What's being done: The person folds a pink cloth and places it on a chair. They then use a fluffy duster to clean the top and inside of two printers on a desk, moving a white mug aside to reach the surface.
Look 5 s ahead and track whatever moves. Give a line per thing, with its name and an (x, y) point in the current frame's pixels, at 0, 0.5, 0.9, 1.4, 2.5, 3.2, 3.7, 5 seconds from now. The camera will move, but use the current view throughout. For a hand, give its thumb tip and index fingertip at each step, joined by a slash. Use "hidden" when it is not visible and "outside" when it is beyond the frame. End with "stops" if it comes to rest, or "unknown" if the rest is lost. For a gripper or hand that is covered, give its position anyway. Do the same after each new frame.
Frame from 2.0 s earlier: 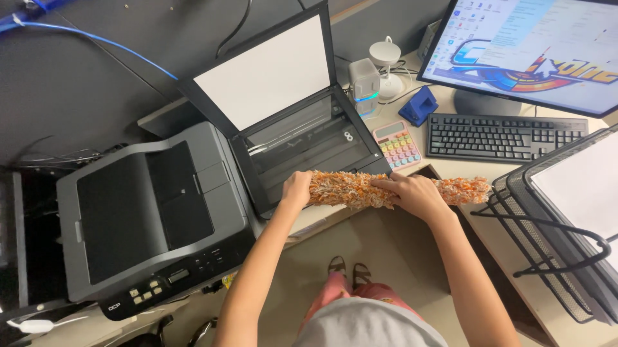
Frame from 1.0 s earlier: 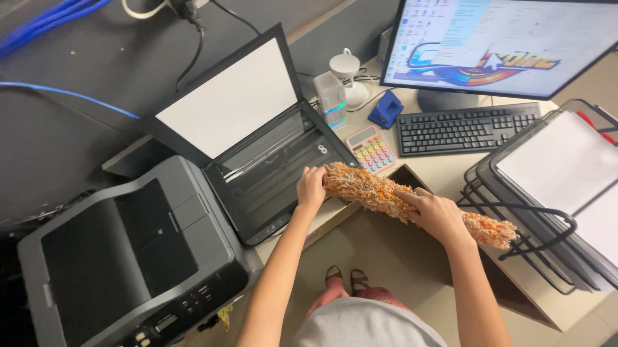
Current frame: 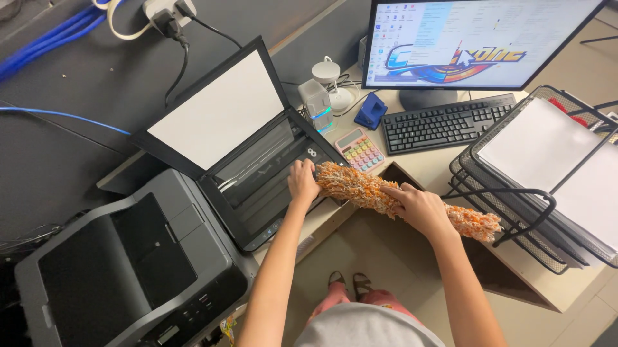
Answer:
orange fluffy duster: (406, 202) (402, 206) (385, 210) (385, 205) (342, 209) (286, 221) (299, 185) (329, 161)
left hand: (314, 182)/(312, 169) (317, 191)/(305, 175) (298, 208)/(284, 190) (269, 227)/(267, 218) (270, 228)/(250, 212) (248, 228)/(217, 218) (247, 219)/(222, 206) (281, 162)/(269, 141)
right hand: (394, 209)/(383, 187) (393, 213)/(380, 192) (381, 219)/(365, 199) (375, 223)/(367, 203) (340, 221)/(330, 205) (296, 231)/(279, 224) (303, 201)/(294, 180) (328, 173)/(322, 156)

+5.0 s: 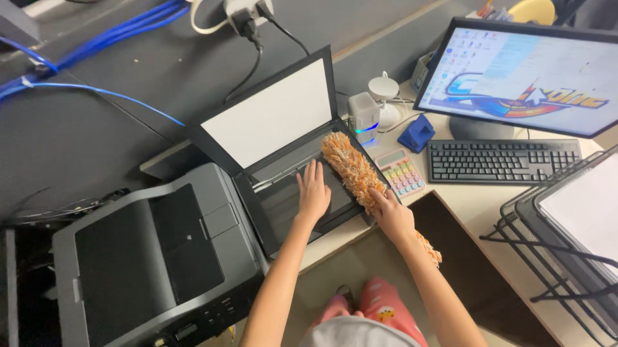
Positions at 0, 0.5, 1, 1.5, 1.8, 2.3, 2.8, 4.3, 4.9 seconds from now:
orange fluffy duster: (379, 198) (380, 187) (385, 181) (413, 212) (358, 220) (354, 227) (374, 238) (372, 263) (393, 259)
left hand: (325, 186)/(318, 163) (330, 169)/(329, 150) (332, 164)/(328, 149) (352, 192)/(350, 176) (333, 202)/(314, 181) (308, 239)/(279, 219) (320, 252)/(297, 229) (321, 296)/(307, 288) (320, 303)/(313, 294)
right hand: (375, 209)/(372, 190) (377, 200)/(370, 181) (384, 192)/(375, 173) (413, 219)/(407, 199) (364, 243)/(357, 218) (361, 247)/(353, 225) (377, 261)/(377, 243) (386, 269)/(368, 262) (399, 266)/(378, 256)

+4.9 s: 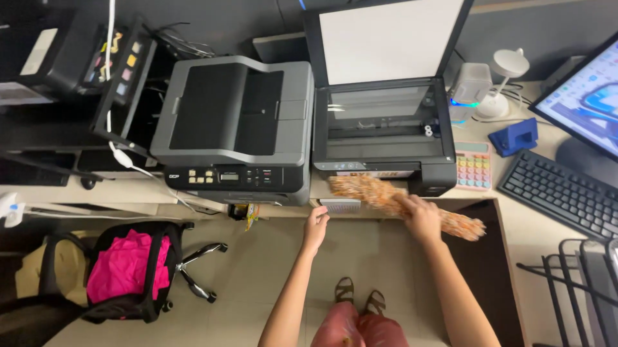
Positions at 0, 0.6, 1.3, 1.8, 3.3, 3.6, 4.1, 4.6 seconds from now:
orange fluffy duster: (406, 205) (443, 230) (413, 203) (436, 212) (441, 173) (441, 194) (418, 245) (416, 255)
left hand: (327, 216)/(325, 208) (346, 210)/(344, 200) (400, 220)/(398, 212) (412, 224)/(406, 211) (440, 179)/(434, 157) (432, 198)/(432, 176) (414, 237)/(415, 217) (401, 246)/(401, 226)
right hand: (408, 214)/(394, 197) (432, 231)/(431, 212) (415, 241)/(427, 222) (417, 258)/(433, 245) (442, 199)/(447, 187) (438, 228)/(446, 214) (408, 272)/(419, 259) (414, 269)/(422, 256)

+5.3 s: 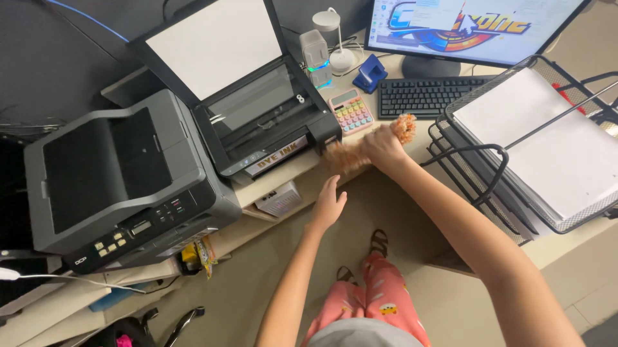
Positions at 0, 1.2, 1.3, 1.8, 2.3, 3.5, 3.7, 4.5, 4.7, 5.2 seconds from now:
orange fluffy duster: (369, 147) (328, 120) (311, 112) (276, 129) (307, 113) (335, 177) (310, 200) (324, 194) (306, 210) (291, 219)
printer front tray flap: (277, 157) (277, 157) (277, 157) (275, 155) (272, 154) (259, 154) stops
left hand: (345, 192)/(337, 175) (308, 168)/(294, 160) (304, 168)/(290, 161) (289, 187)/(274, 185) (271, 161)/(270, 164) (266, 185)/(269, 183) (254, 191)/(264, 187) (250, 194)/(264, 187) (247, 194)/(264, 181) (245, 192)/(267, 181)
right hand: (373, 152)/(374, 149) (329, 122)/(331, 119) (309, 117)/(308, 114) (284, 129)/(271, 129) (341, 130)/(336, 115) (352, 198)/(359, 189) (337, 219)/(335, 196) (340, 219)/(347, 205) (319, 220)/(320, 211) (288, 220)/(285, 202)

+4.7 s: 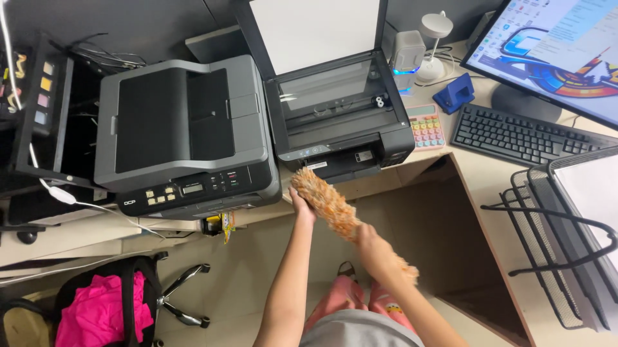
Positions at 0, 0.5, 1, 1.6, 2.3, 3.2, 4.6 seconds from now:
orange fluffy duster: (350, 225) (331, 228) (338, 212) (364, 212) (368, 214) (377, 209) (365, 228)
left hand: (289, 186)/(308, 177) (288, 184)/(311, 178) (293, 183)/(311, 179) (300, 177)/(308, 179) (317, 175)/(317, 172) (329, 174)/(332, 171) (307, 182)/(297, 180)
right hand: (360, 239)/(364, 230) (328, 229)/(330, 209) (338, 216)/(333, 195) (358, 214)/(362, 195) (366, 218)/(370, 201) (372, 220)/(376, 195) (368, 235)/(368, 215)

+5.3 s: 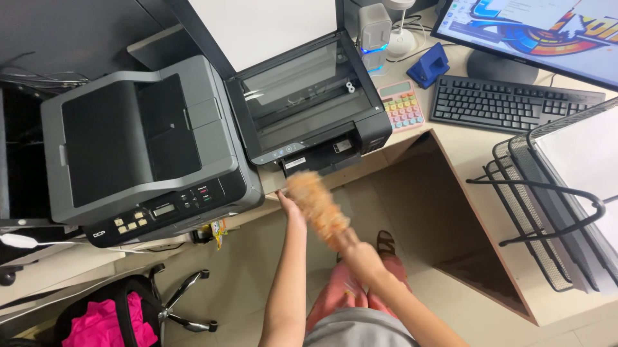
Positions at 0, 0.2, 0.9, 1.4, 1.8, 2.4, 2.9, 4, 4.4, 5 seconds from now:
orange fluffy duster: (334, 231) (350, 221) (384, 213) (382, 220) (362, 225) (372, 222) (351, 206) (383, 205) (400, 198) (357, 211)
left hand: (277, 188)/(295, 182) (274, 188)/(291, 184) (305, 167)/(321, 163) (306, 170)/(325, 169) (307, 170)/(327, 168) (284, 188)/(298, 183) (283, 189)/(294, 181) (285, 188)/(292, 183) (285, 188)/(298, 184) (283, 185)/(297, 180)
right hand: (350, 249)/(341, 225) (359, 243)/(355, 224) (387, 239)/(388, 211) (383, 237)/(380, 220) (380, 244)/(376, 223) (376, 238)/(366, 219) (350, 214)/(336, 198) (372, 202)/(366, 191) (381, 195)/(380, 183) (351, 217)/(346, 205)

